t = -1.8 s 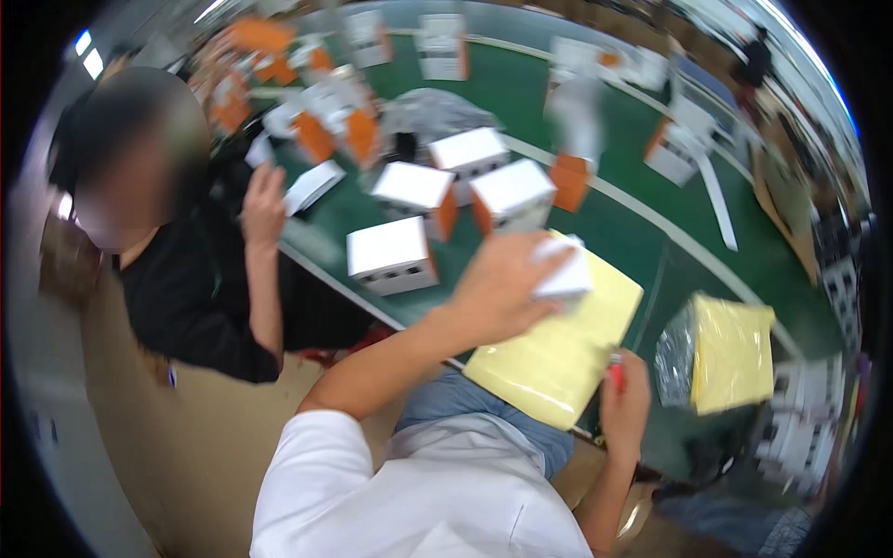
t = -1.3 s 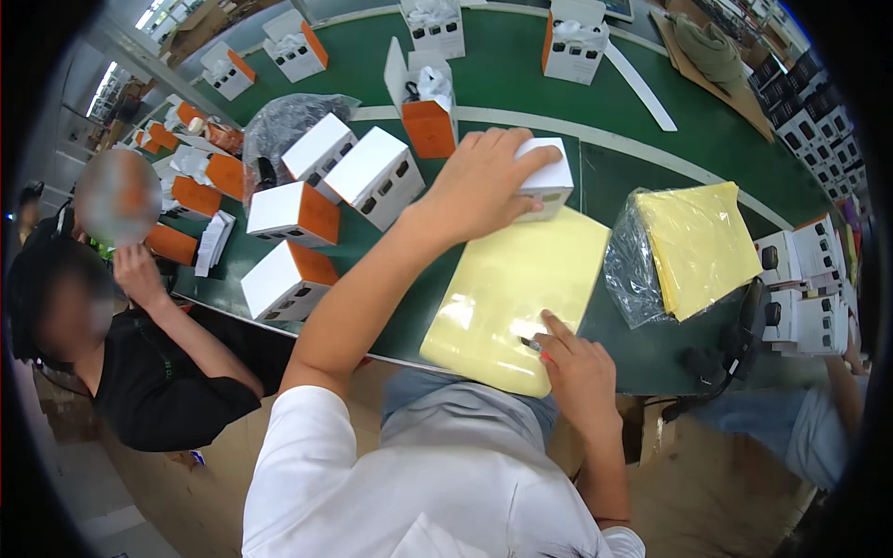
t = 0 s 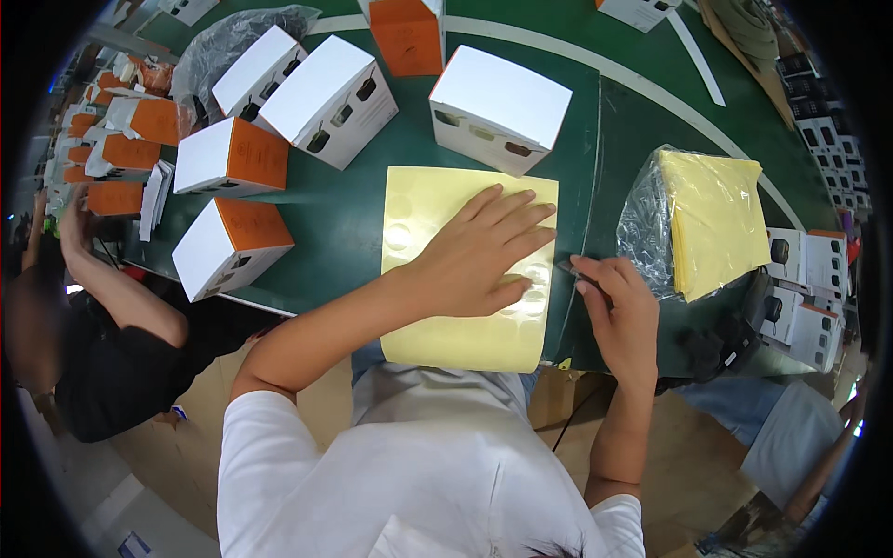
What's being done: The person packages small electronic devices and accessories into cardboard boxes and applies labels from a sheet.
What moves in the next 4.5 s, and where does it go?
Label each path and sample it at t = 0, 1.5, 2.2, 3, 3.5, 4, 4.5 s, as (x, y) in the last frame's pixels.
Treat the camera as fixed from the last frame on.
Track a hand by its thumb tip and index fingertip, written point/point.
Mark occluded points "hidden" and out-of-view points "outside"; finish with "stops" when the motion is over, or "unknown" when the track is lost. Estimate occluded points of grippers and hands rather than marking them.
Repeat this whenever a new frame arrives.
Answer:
white and orange product box: (498, 110) (498, 110) (516, 134) (499, 263) (500, 264) (493, 113) (493, 113)
red utility knife: (586, 279) (597, 272) (654, 290) (646, 261) (579, 281) (605, 276) (578, 279)
left hand: (529, 290)/(549, 236) (540, 299)/(553, 218) (497, 162)/(533, 127) (501, 273)/(511, 215) (494, 281)/(515, 228) (500, 185)/(518, 137) unknown
right hand: (587, 286)/(581, 266) (572, 274)/(581, 269) (626, 283)/(642, 274) (576, 232)/(592, 207) (554, 270)/(550, 254) (603, 288)/(600, 257) (569, 276)/(555, 267)

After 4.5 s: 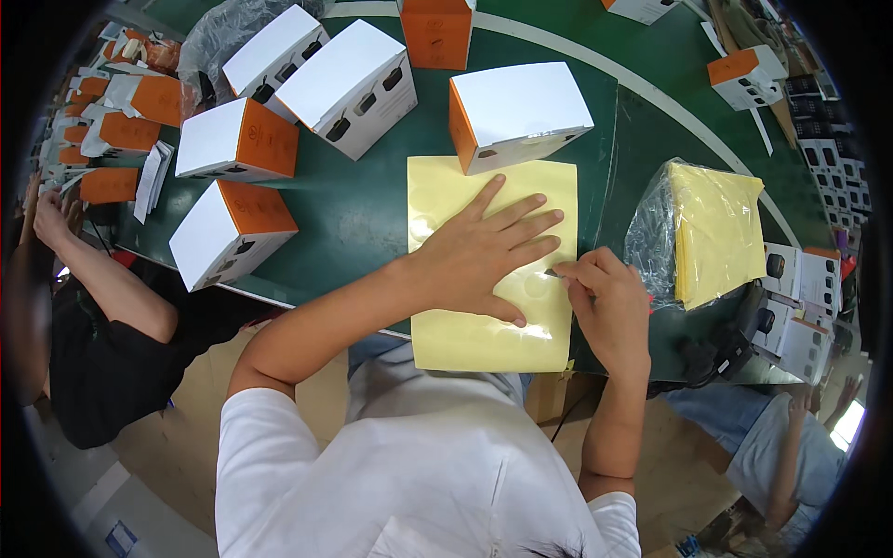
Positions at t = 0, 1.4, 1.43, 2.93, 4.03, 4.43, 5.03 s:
white and orange product box: (518, 116) (518, 116) (518, 116) (517, 202) (604, 150) (760, 220) (741, 221)
white and orange product box: (347, 89) (347, 89) (347, 89) (347, 89) (347, 89) (347, 89) (372, 96)
red utility knife: (586, 283) (585, 287) (584, 286) (636, 290) (620, 309) (612, 355) (617, 287)
right hand: (576, 280)/(565, 271) (562, 287)/(563, 274) (560, 286)/(563, 274) (590, 275)/(605, 270) (633, 259)/(638, 263) (613, 327)/(635, 320) (601, 297)/(618, 247)

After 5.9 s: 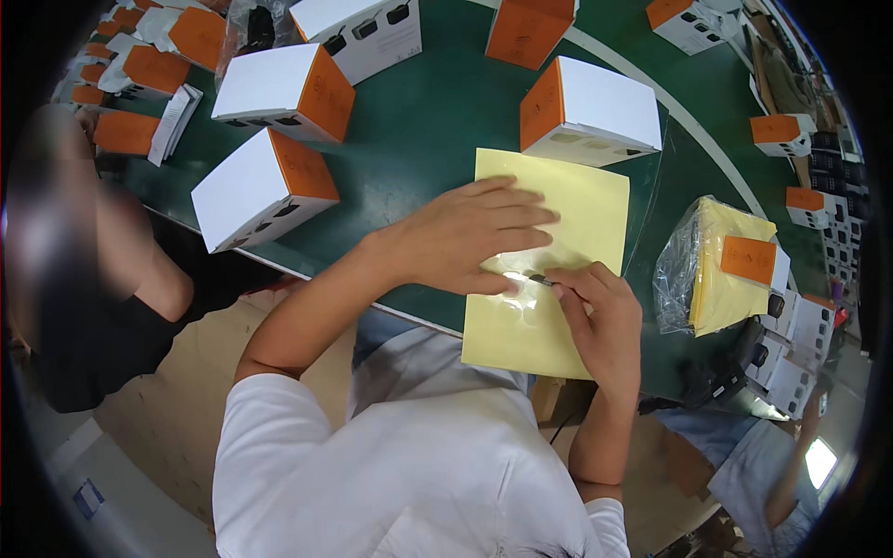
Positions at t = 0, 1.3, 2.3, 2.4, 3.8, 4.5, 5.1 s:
white and orange product box: (589, 116) (589, 116) (593, 218) (592, 218) (577, 230) (568, 222) (549, 149)
red utility knife: (567, 286) (633, 312) (690, 262) (689, 262) (688, 279) (680, 268) (671, 301)
left hand: (515, 286)/(550, 243) (543, 252)/(575, 175) (591, 238)/(611, 196) (588, 240)/(610, 197) (565, 257)/(588, 211) (562, 248)/(586, 213) (534, 195)/(553, 167)
right hand: (567, 289)/(559, 274) (598, 299)/(615, 298) (647, 240)/(667, 238) (648, 238)/(667, 237) (625, 251)/(655, 270) (619, 233)/(648, 255) (626, 260)/(637, 279)

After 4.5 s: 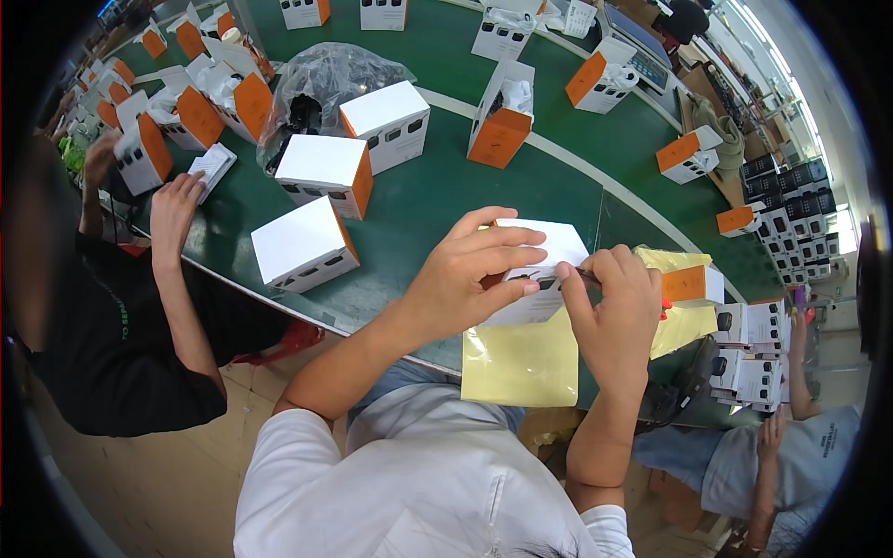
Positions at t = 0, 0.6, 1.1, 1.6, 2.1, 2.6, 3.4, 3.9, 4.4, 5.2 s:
white and orange product box: (530, 271) (513, 225) (509, 225) (509, 225) (509, 225) (509, 225) (509, 225) (509, 225) (509, 225) (527, 255)
red utility knife: (611, 286) (609, 309) (571, 307) (556, 317) (539, 328) (527, 306) (522, 324) (521, 325) (529, 331) (607, 306)
left hand: (528, 287)/(541, 260) (505, 258)/(517, 236) (533, 293)/(532, 283) (432, 337)/(439, 337) (370, 374)/(370, 376) (356, 376)/(353, 372) (482, 338)/(499, 276) (482, 346)/(496, 272) (483, 346)/(496, 275) (513, 274)/(531, 234)
right hand: (565, 271)/(588, 283) (572, 286)/(583, 301) (545, 306)/(559, 309) (561, 327)/(557, 307) (539, 334)/(532, 319) (520, 311)/(515, 298) (511, 323)/(506, 316) (509, 326)/(507, 320) (496, 333)/(512, 327) (573, 302)/(590, 297)

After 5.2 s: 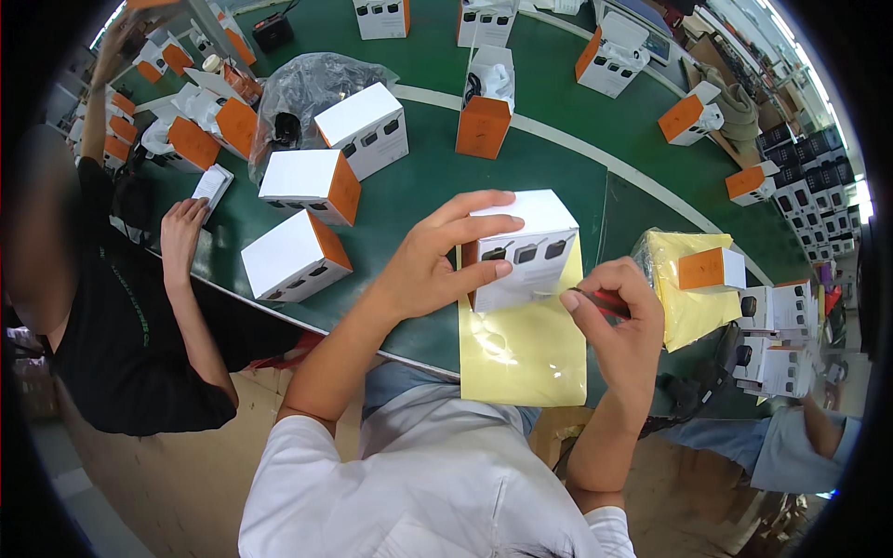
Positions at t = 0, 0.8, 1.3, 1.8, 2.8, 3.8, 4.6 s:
white and orange product box: (519, 250) (520, 283) (516, 292) (519, 289) (473, 186) stops
red utility knife: (606, 301) (621, 296) (607, 298) (592, 296) (557, 332) (562, 338) (627, 331)
left hand: (503, 271)/(518, 227) (511, 305)/(530, 258) (503, 315)/(521, 268) (506, 320)/(525, 277) (508, 365)/(538, 303) (510, 363)/(540, 302) (501, 240)/(514, 187)
right hand: (567, 298)/(586, 293) (568, 271)/(582, 270) (567, 287)/(578, 274) (549, 298)/(557, 277) (556, 333)/(547, 326) (547, 341)/(546, 335) (602, 325)/(610, 324)

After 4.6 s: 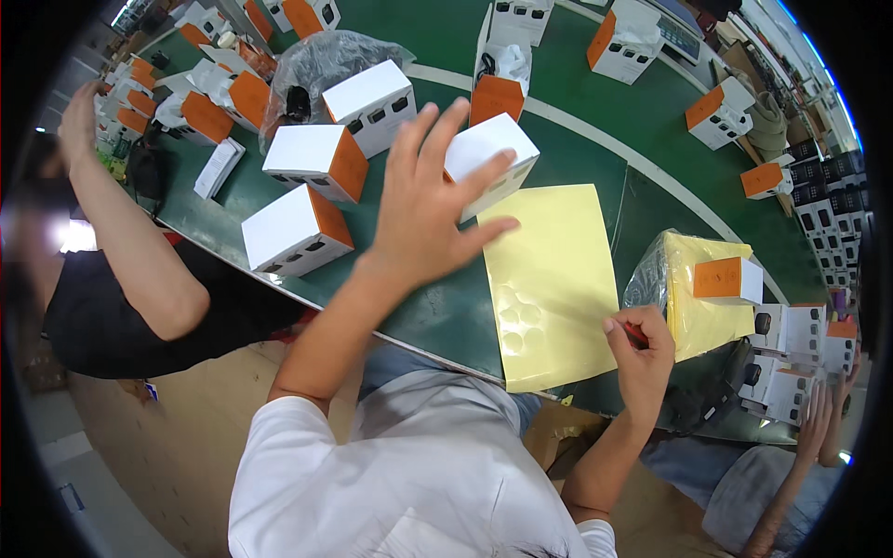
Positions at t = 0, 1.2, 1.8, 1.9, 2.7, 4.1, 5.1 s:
white and orange product box: (490, 165) (498, 254) (508, 264) (517, 255) (723, 317) stops
white and orange product box: (370, 105) (370, 105) (370, 105) (370, 105) (370, 105) (567, 186) (570, 171)
red utility knife: (632, 332) (582, 299) (604, 307) (599, 329) (605, 382) (637, 346) (571, 316)
right hand: (606, 324)/(615, 323) (550, 287)/(574, 296) (595, 287)/(598, 282) (609, 297)/(608, 293) (607, 372)/(624, 354) (628, 353)/(642, 329) (564, 314)/(564, 309)

